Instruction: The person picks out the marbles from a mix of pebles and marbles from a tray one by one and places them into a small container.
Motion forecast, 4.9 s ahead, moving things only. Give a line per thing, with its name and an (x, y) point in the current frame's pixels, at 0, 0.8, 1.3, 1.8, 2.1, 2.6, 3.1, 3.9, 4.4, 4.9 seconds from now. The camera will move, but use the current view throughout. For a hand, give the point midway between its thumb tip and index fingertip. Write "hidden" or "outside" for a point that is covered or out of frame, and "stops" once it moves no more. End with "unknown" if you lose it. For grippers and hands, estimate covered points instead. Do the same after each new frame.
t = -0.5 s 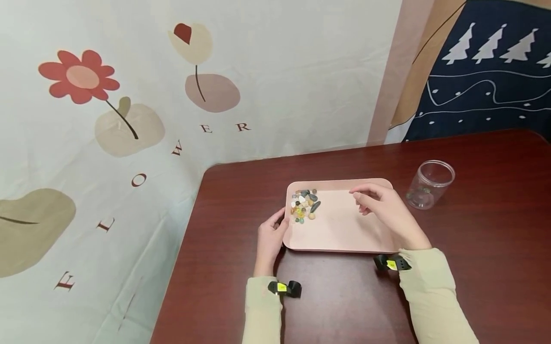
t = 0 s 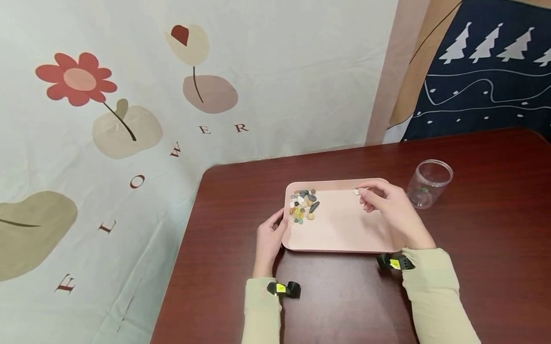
greenish glass marble: (360, 188) (394, 180) (408, 176) (419, 176) (421, 175) (423, 175) stops
right hand: (353, 191) (384, 182) (402, 178) (414, 177) (415, 176) (417, 176) stops

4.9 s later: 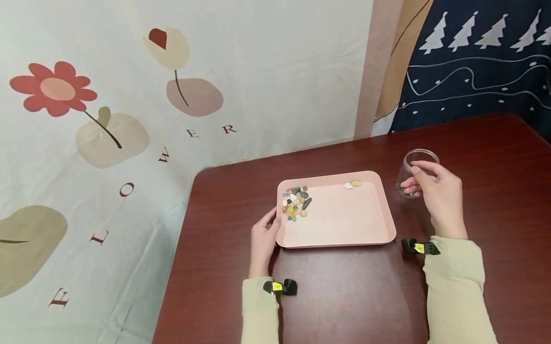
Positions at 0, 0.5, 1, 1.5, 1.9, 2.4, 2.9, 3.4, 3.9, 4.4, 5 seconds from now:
right hand: (406, 165) (404, 165) (400, 164) (387, 167) (368, 173) (351, 181) (340, 185) (332, 180) (321, 183) (311, 181) (306, 186)

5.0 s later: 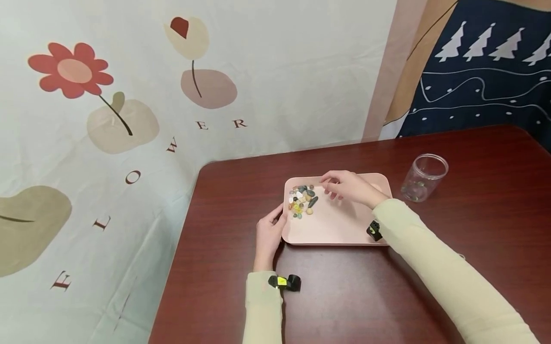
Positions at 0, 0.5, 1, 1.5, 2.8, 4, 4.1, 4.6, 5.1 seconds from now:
amber glass marble: (311, 186) (311, 186) (311, 186) (312, 188) (322, 190) (321, 188) (323, 187) (337, 180) (348, 182)
right hand: (315, 185) (308, 188) (302, 189) (303, 190) (315, 198) (314, 189) (317, 189) (332, 182) (343, 185)

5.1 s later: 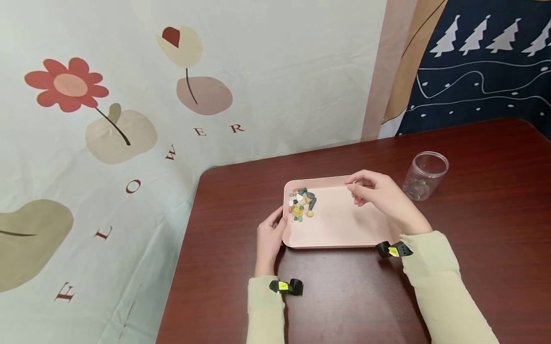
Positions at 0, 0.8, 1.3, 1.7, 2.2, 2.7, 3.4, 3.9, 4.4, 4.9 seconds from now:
amber glass marble: (347, 183) (351, 185) (357, 183) (365, 180) (375, 178) (382, 174) (394, 170) (403, 168) (410, 167) (418, 166)
right hand: (341, 186) (346, 187) (352, 185) (360, 182) (369, 179) (378, 175) (389, 172) (398, 169) (405, 168) (413, 167)

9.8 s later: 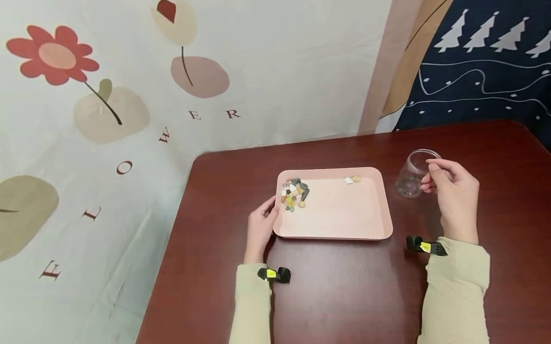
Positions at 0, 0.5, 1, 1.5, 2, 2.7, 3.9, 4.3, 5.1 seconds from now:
right hand: (425, 164) (421, 163) (415, 163) (402, 163) (386, 164) (347, 175) (301, 174) (290, 178) (282, 188)

